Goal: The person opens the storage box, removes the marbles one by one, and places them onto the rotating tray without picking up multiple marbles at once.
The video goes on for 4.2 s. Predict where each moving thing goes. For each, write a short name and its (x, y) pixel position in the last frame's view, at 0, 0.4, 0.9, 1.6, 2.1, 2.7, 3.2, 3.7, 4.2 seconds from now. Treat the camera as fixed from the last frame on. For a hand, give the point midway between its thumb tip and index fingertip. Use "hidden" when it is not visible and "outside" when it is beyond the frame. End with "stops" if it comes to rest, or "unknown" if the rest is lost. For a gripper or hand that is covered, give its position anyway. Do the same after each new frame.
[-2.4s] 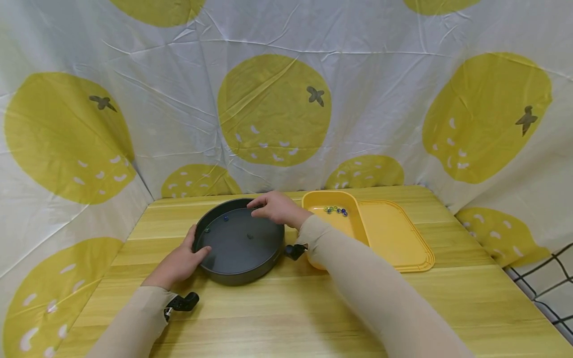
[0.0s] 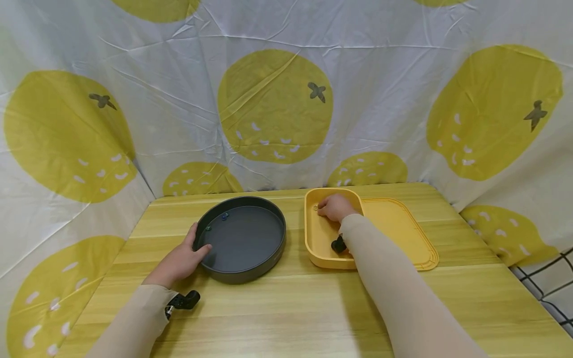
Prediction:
yellow-green glass marble: (316, 207) (312, 210) (311, 210) (298, 192) (252, 209) (221, 225) stops
right hand: (324, 211) (318, 212) (315, 214) (302, 193) (261, 208) (282, 194) (328, 197) (331, 205) (331, 207)

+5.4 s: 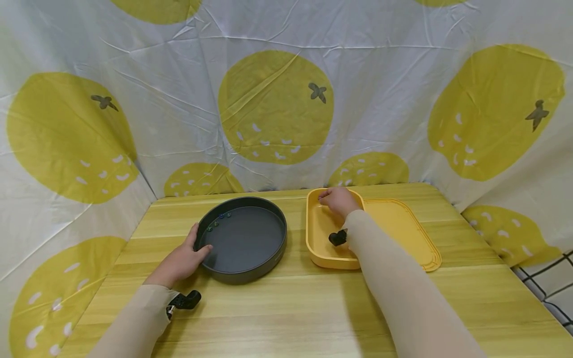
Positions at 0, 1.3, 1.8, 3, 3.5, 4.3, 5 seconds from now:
blue glass marble: (320, 198) (248, 211) (222, 219) stops
right hand: (325, 200) (252, 213) (252, 211) (324, 190) (335, 200) (340, 207) (339, 209)

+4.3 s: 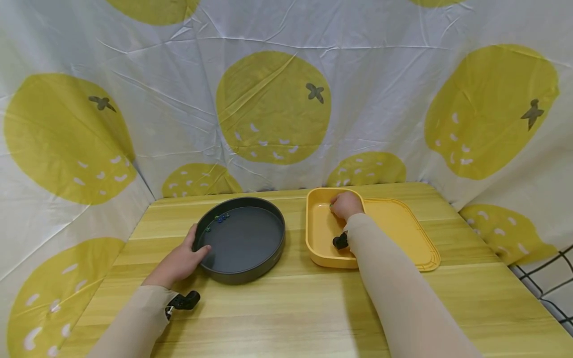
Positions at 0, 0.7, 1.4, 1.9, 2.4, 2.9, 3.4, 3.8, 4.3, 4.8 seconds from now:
green glass marble: hidden hidden (328, 208) (326, 209) (321, 212) (319, 211) (297, 197) (261, 213) (227, 222) (227, 222)
right hand: (338, 207) (338, 208) (334, 210) (332, 212) (328, 216) (326, 215) (304, 201) (269, 214) (264, 212) (319, 194)

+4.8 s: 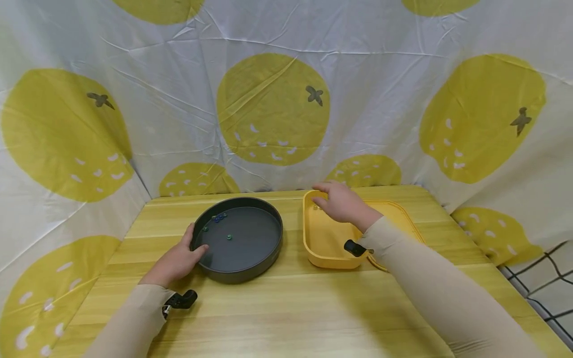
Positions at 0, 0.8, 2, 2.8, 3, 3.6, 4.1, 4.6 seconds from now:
yellow glass marble: (315, 208) (315, 208) (315, 208) (315, 208) (315, 208) (316, 207) (316, 207) (308, 196)
right hand: (318, 195) (362, 208) (361, 211) (328, 191) (323, 200) (321, 208) (321, 209) (312, 198)

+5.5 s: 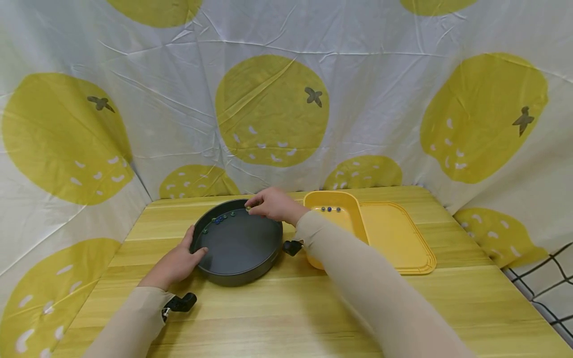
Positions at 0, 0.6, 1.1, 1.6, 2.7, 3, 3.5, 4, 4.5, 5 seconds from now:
yellow glass marble: (248, 209) (214, 225) stops
right hand: (252, 211) (262, 208) (289, 197) (321, 198) (328, 213) (326, 215) (326, 215) (324, 216) (322, 219) (318, 214)

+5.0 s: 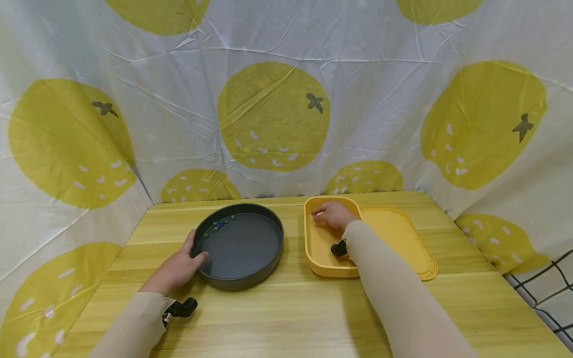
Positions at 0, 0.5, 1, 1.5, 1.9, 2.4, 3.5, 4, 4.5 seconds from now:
blue and clear glass marble: (314, 216) (301, 205) (265, 211) (243, 229) (225, 257) (225, 257) hidden hidden hidden
left hand: (204, 241) (205, 241) (205, 241) (205, 241) (205, 241) (205, 240) (206, 238) (258, 221) (322, 210)
right hand: (318, 218) (305, 208) (270, 214) (247, 225) (253, 217) (308, 195) (364, 237) stops

